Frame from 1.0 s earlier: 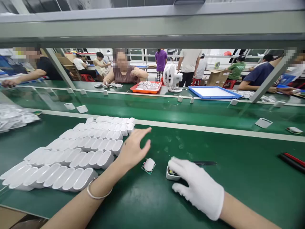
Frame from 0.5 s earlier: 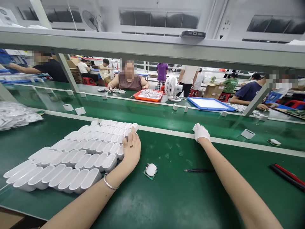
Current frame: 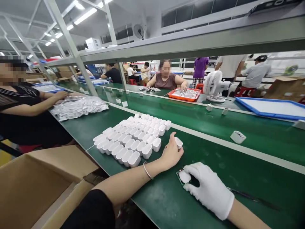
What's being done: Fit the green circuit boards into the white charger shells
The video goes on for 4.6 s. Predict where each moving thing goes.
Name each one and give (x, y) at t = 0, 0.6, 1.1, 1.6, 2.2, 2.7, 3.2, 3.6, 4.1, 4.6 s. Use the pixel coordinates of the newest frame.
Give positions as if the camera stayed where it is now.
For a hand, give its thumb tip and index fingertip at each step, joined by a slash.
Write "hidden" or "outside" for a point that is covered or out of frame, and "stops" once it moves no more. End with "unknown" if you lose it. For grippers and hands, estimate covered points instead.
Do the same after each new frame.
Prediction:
white charger shell: (178, 143) (185, 149) (186, 151) hidden hidden hidden (186, 150) stops
white charger shell: hidden hidden hidden hidden hidden hidden hidden (162, 132) (183, 148) (207, 166)
green circuit board with white cap: (184, 176) (227, 183) stops
green circuit board with white cap: hidden hidden hidden hidden hidden (127, 103) (189, 188) (200, 198) (205, 207) (236, 188)
left hand: (180, 148)/(175, 133) (189, 156)/(188, 147) (195, 166)/(183, 138) (90, 113)/(81, 116) (83, 126)/(73, 127) (84, 124)/(73, 127) (85, 115)/(81, 117) (163, 148)/(161, 145) (185, 163)/(183, 168) (210, 175)/(211, 166)
right hand: (191, 187)/(183, 176) (255, 195)/(241, 185) unknown

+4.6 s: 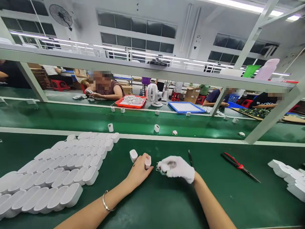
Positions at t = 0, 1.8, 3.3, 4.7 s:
white charger shell: (148, 162) (145, 170) (143, 162) (151, 164)
green circuit board with white cap: (161, 167) hidden (146, 164) (153, 167)
left hand: (150, 167)/(150, 161) (146, 180)/(156, 162) (147, 171)/(151, 157) (153, 171)/(153, 157)

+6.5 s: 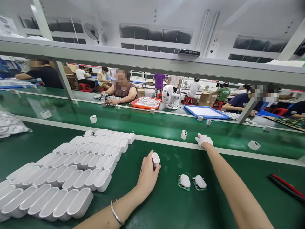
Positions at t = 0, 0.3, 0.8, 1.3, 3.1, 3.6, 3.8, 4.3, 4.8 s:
white charger shell: (156, 159) (156, 160) (161, 162) (168, 176) (174, 187) (173, 185) (172, 185) (177, 188) (178, 198)
green circuit board with white cap: hidden (181, 159) (181, 209) (190, 178) hidden (184, 188) (185, 188) (189, 190) hidden
left hand: (158, 164)/(154, 151) (158, 164)/(154, 151) (164, 169)/(163, 154) (174, 181)/(171, 166) (173, 185)/(183, 176) (173, 184)/(181, 172) (172, 184)/(180, 172) (177, 191)/(182, 175) (179, 196)/(184, 175)
right hand: (198, 136)/(199, 135) (182, 159)/(181, 153) (179, 219)/(177, 220) (187, 187)/(188, 168) unknown

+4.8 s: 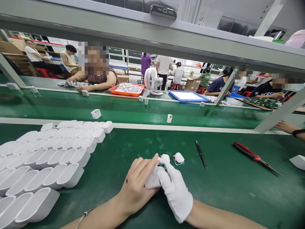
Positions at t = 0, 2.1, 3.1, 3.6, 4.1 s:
white charger shell: (152, 178) (156, 175) (151, 158) stops
green circuit board with white cap: hidden (160, 176) (151, 157) stops
black tweezers: (201, 154) (201, 154) (185, 135) (165, 155) (162, 154)
left hand: (156, 175)/(158, 155) (163, 185)/(164, 159) (150, 162)/(152, 150) (153, 163)/(156, 154) (153, 163)/(156, 154)

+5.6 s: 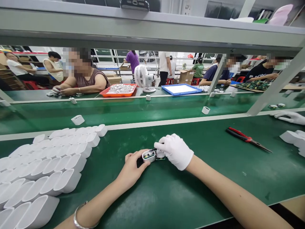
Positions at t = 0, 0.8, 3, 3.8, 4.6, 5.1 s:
white charger shell: (149, 156) (152, 155) hidden (113, 113) stops
white charger shell: (102, 130) (102, 130) (100, 129) (133, 143) (145, 158) (144, 159)
green circuit board with white cap: (161, 154) (161, 154) (161, 154) (161, 154) (154, 155) (153, 157)
black tweezers: (155, 149) (156, 150) hidden (186, 142) stops
left hand: (148, 160)/(151, 151) (148, 160)/(151, 152) (117, 141)/(106, 130) (134, 144)/(127, 131) (150, 165)/(151, 144) (141, 163)/(150, 144)

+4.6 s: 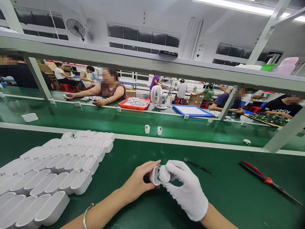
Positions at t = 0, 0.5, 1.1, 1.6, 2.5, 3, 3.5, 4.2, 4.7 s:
white charger shell: (155, 176) (154, 176) (157, 184) (157, 177) (154, 173) (155, 174) (155, 174) (155, 175) (147, 182)
green circuit board with white cap: (164, 174) (161, 176) (163, 183) (158, 176) (152, 172) (153, 172) (153, 172) (153, 172) hidden
black tweezers: (198, 166) (198, 166) (198, 166) (186, 167) (165, 167) (164, 168) (166, 166) (169, 161) (165, 157)
left hand: (158, 185)/(162, 162) (150, 180)/(161, 161) (164, 196)/(166, 171) (161, 190)/(164, 170) (155, 180)/(158, 163) (155, 182)/(159, 163) (155, 182)/(159, 163) (153, 178)/(158, 159) (110, 151)/(112, 141)
right hand: (169, 178)/(165, 172) (164, 178)/(160, 183) (166, 178)/(161, 161) (181, 161)/(180, 158) (175, 166)/(171, 169) (174, 167)/(169, 169) (177, 165)/(170, 166) (178, 161)/(173, 161) (153, 175)/(149, 178)

